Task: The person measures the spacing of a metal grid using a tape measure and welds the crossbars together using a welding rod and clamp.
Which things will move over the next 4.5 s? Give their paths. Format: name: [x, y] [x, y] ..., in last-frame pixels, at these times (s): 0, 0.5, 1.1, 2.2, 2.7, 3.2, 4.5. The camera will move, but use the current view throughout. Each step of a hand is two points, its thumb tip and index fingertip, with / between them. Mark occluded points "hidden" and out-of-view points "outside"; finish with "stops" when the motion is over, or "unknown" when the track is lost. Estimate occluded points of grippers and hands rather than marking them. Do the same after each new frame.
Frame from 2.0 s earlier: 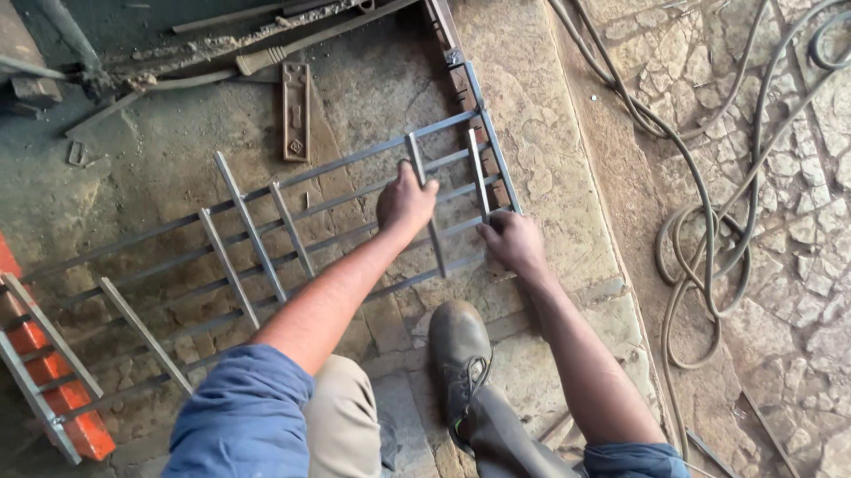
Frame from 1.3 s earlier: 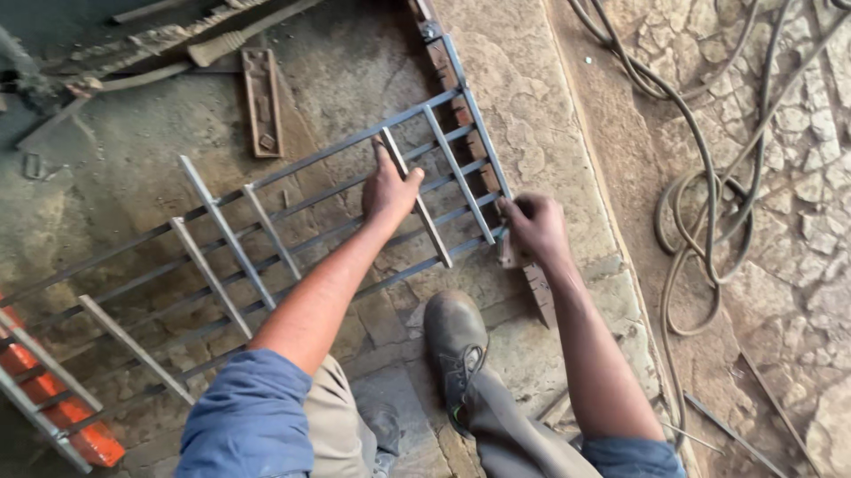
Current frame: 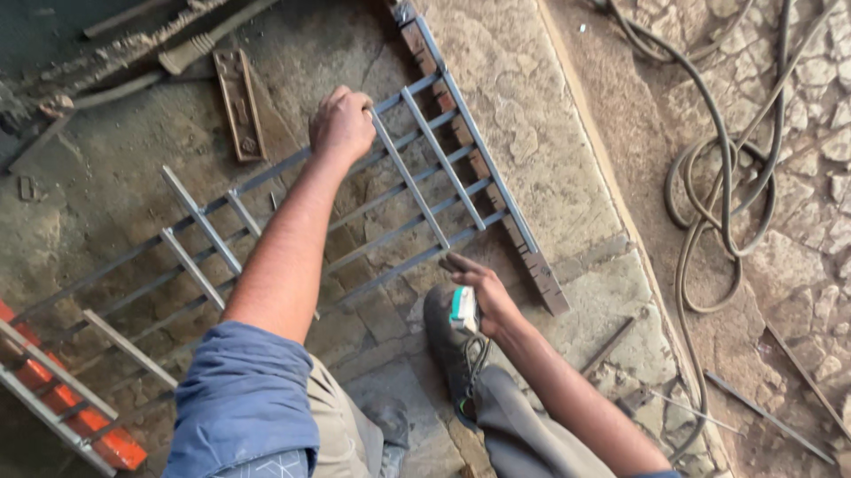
short steel crossbar: [410, 181] [406, 181] [388, 167] stops
short steel crossbar: [443, 159] [443, 159] [443, 159] [438, 160] [439, 160] [436, 161] [422, 170]
white and green tape measure: [464, 308] [471, 298] [507, 266] [545, 31] [535, 21] [533, 19] [570, 154]
left hand: [364, 110]/[367, 103] [370, 129]/[361, 113] [446, 189]/[466, 170] [436, 158]/[408, 126] [437, 161]/[408, 126] [437, 160]/[406, 124] [420, 175]/[388, 138]
right hand: [458, 280]/[450, 255] [460, 266]/[446, 246] [516, 248]/[496, 240] [547, 50]/[520, 48] [546, 37]/[516, 38] [543, 33]/[514, 34] [576, 159]/[548, 164]

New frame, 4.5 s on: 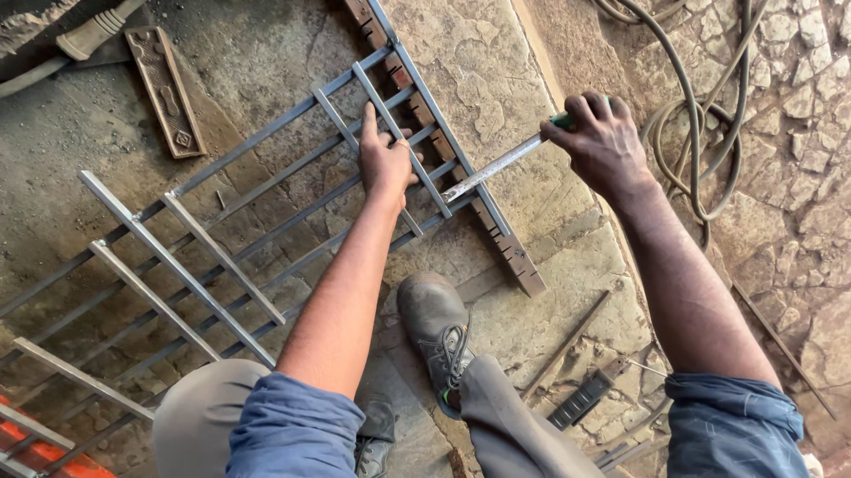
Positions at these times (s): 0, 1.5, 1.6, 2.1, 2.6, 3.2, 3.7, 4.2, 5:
white and green tape measure: [566, 123] outside outside outside [532, 117] stops
black welding clamp with rod: [582, 398] [582, 398] [582, 398] [582, 398] [582, 398] [582, 398] [582, 398] [582, 398] [690, 395]
left hand: [401, 146]/[364, 104] [411, 140]/[375, 100] [412, 141]/[376, 102] [413, 142]/[378, 102] [416, 141]/[381, 98] [406, 141]/[372, 97] [403, 142]/[370, 97] [400, 143]/[363, 103] [393, 148]/[355, 105]
right hand: [572, 127]/[541, 132] outside/[497, 2] [523, 0]/[499, 5] [525, 13]/[503, 16] [429, 91]/[398, 49] [374, 59]/[338, 36] [389, 74]/outside [577, 357]/[621, 372] [613, 362]/[648, 372]

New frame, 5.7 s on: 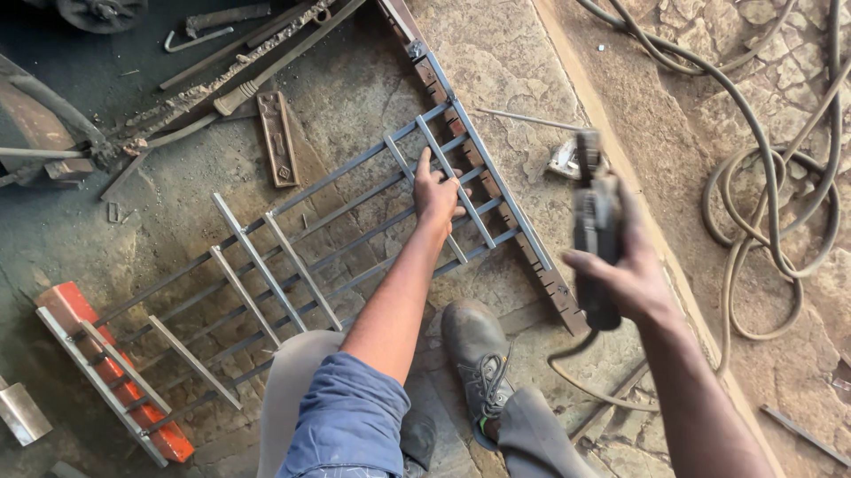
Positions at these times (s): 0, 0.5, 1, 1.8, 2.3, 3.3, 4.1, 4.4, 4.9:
black welding clamp with rod: [597, 239] [523, 192] [517, 190] [510, 192] [514, 177] [525, 180] [533, 190] [528, 187] [518, 185]
right hand: [573, 259]/[620, 170] [501, 232]/[541, 140] [495, 230]/[530, 138] [497, 234]/[521, 143] [498, 221]/[529, 127] [499, 213]/[538, 122] [511, 203]/[544, 137] [509, 217]/[540, 138] [501, 223]/[530, 133]

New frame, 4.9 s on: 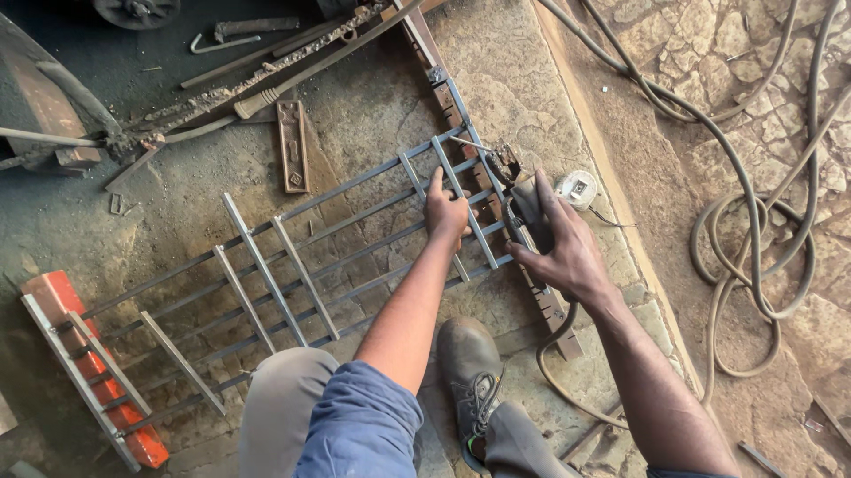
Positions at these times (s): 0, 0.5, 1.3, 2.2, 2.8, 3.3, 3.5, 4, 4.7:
short steel crossbar: [425, 202] [425, 202] [425, 202] [425, 202] [425, 202] [425, 202] [425, 202] [443, 216] [433, 198]
white and green tape measure: [577, 190] [577, 190] [577, 190] [577, 190] [577, 190] [577, 190] [577, 190] [577, 190] [516, 209]
black welding clamp with rod: [533, 216] [549, 229] [548, 230] [554, 227] [647, 317] [627, 357] [622, 367] [596, 332] [596, 332]
left hand: [463, 203]/[438, 167] [462, 199]/[441, 164] [465, 204]/[445, 167] [466, 202]/[452, 164] [465, 198]/[442, 162] [464, 201]/[439, 164] [460, 202]/[436, 166] [443, 218]/[441, 205] [493, 235]/[495, 195]
right hand: [511, 252]/[543, 168] [530, 235]/[558, 170] [527, 236]/[556, 178] [533, 231]/[557, 174] [638, 338]/[668, 285] [605, 377]/[646, 351] [606, 368]/[652, 358] [602, 251]/[628, 215] [521, 238]/[530, 191]

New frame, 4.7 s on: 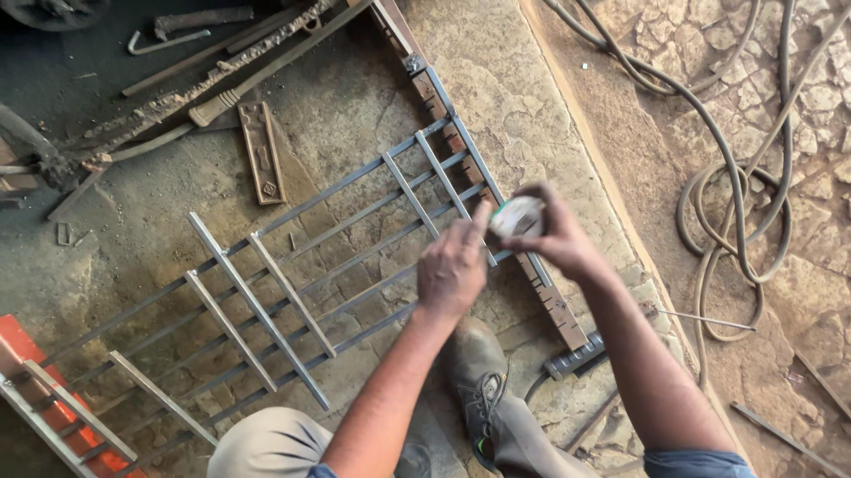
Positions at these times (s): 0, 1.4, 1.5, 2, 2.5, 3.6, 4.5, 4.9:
white and green tape measure: [517, 219] [560, 64] [558, 62] [557, 64] [557, 65] [553, 75] [585, 187] [582, 186]
left hand: [483, 239]/[485, 198] [435, 210]/[396, 191] [435, 211]/[398, 191] [436, 212]/[396, 172] [434, 215]/[395, 173] [431, 220]/[395, 177] [420, 213]/[384, 171] [420, 215]/[383, 173]
right hand: [513, 240]/[518, 188] [547, 70]/[531, 80] [548, 70]/[531, 79] [545, 73]/[528, 82] [542, 75]/[529, 80] [549, 81]/[525, 85] [583, 199]/[565, 197] [585, 197]/[564, 195]

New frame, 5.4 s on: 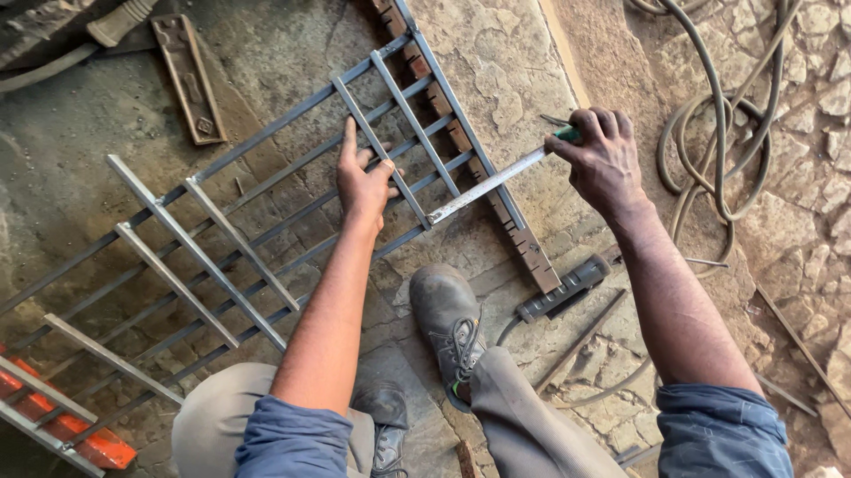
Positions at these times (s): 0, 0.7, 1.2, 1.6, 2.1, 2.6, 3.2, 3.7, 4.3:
short steel crossbar: [383, 154] [394, 159] [388, 150] [384, 149] [386, 144] [401, 167] [400, 169] [399, 166] [396, 161]
white and green tape measure: [568, 134] [592, 223] [581, 216] stops
black welding clamp with rod: [570, 287] [570, 287] [570, 287] [570, 287] [570, 287] [586, 296] [654, 325] [605, 245] [487, 201]
left hand: [389, 166]/[347, 119] [334, 124]/[328, 114] [342, 55]/[331, 79] [337, 55]/[326, 81] [324, 100]/[319, 100] [427, 219]/[385, 145] [419, 214]/[386, 144] stops
right hand: [571, 146]/[546, 146] [589, 229]/[593, 192] [471, 231]/[448, 218] [479, 225]/[452, 217] [564, 278]/[600, 262] [587, 313]/[592, 305] [623, 311]/[649, 312] [616, 263]/[605, 207] [467, 225]/[505, 146]

